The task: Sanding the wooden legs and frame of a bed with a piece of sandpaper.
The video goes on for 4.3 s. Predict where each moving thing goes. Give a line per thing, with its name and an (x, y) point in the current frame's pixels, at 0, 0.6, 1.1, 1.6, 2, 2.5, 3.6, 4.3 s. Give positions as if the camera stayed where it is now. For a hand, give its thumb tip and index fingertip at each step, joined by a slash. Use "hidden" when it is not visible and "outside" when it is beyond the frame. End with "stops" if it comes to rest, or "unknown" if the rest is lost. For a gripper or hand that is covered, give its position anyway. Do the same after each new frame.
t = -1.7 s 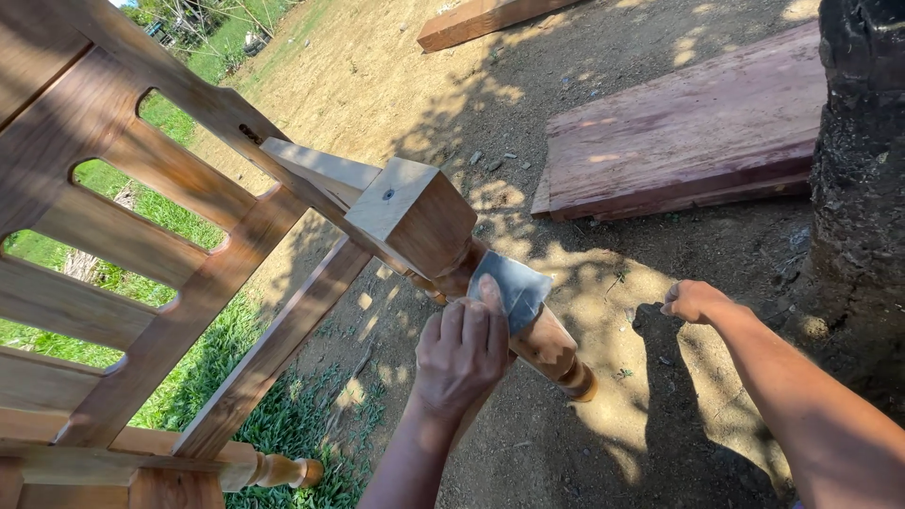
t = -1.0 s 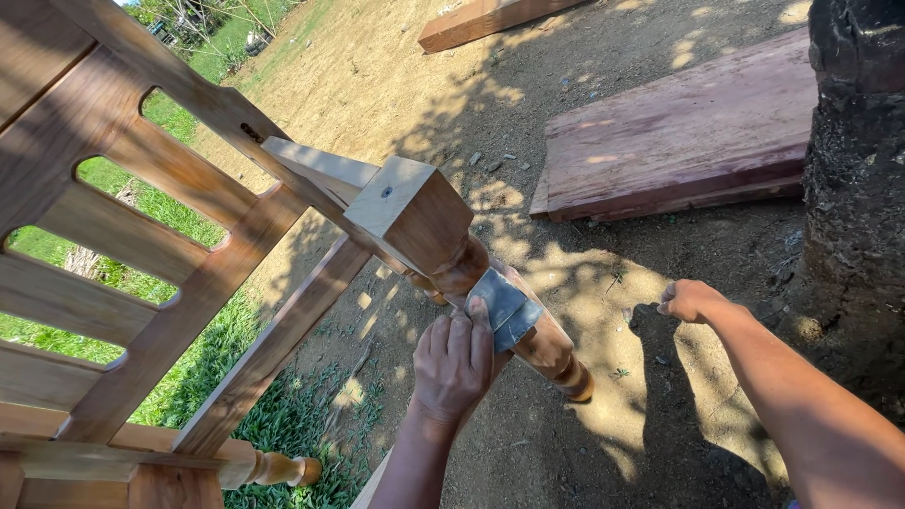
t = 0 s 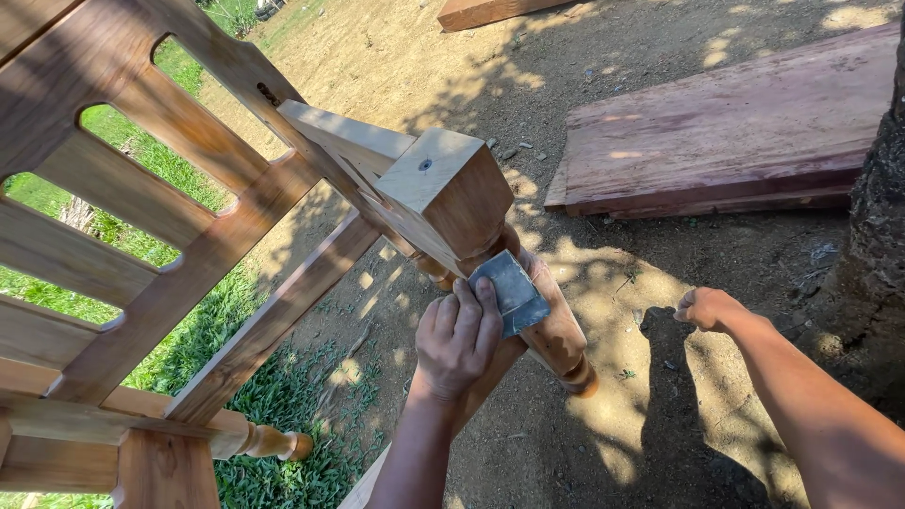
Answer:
folded gray sandpaper: (511, 293) (523, 307) (526, 310) (516, 293) (519, 302) (495, 302) (479, 300) (497, 297)
left hand: (488, 299)/(484, 280) (507, 314)/(497, 290) (518, 323)/(499, 292) (502, 306)/(493, 282) (499, 309)/(492, 284) (474, 302)/(473, 287) (477, 294)/(465, 279) (489, 299)/(475, 282)

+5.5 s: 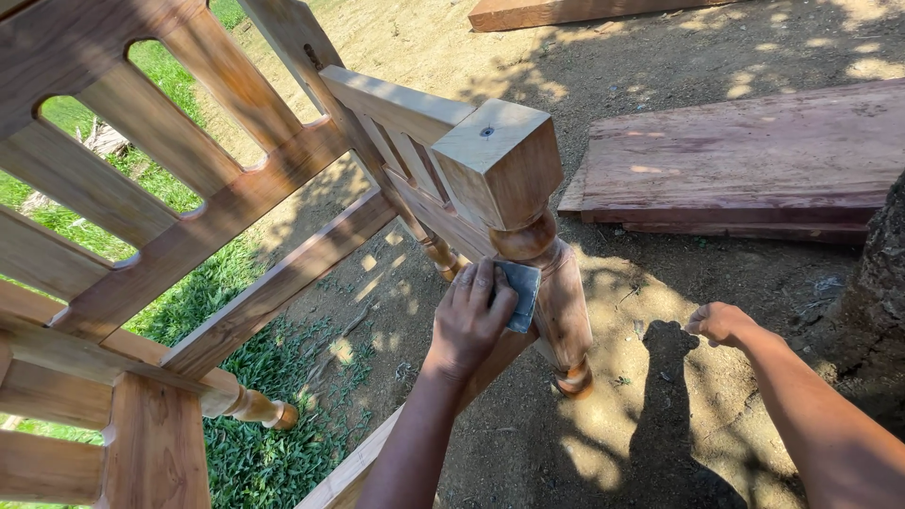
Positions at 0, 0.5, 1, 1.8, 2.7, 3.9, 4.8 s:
folded gray sandpaper: (515, 296) (514, 293) (511, 284) (518, 287) (460, 249) (277, 324) (270, 336)
left hand: (500, 281)/(496, 280) (503, 278)/(500, 262) (496, 265)/(494, 246) (500, 276)/(496, 264) (478, 257)/(466, 240) (305, 321)/(293, 309) (296, 333)/(284, 317)

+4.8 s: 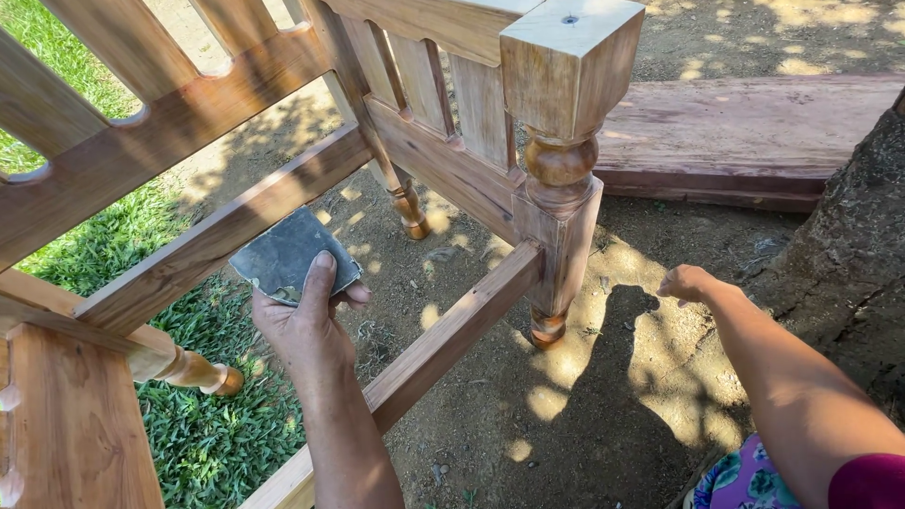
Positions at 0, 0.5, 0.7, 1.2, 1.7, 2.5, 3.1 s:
folded gray sandpaper: (293, 257) (302, 257) (339, 254) (558, 272) (556, 258) (539, 267) (542, 248)
left hand: (324, 256)/(307, 239) (331, 255)/(317, 239) (351, 251)/(351, 241) (551, 274)/(556, 261) (597, 289)/(562, 265) (538, 294)/(534, 261) (530, 274)/(539, 246)
right hand: (654, 292)/(660, 293) (653, 291)/(658, 292) (646, 260)/(652, 268) (612, 151)/(600, 155) (605, 154)/(560, 176) (606, 241)/(600, 258) (596, 289)/(608, 299)

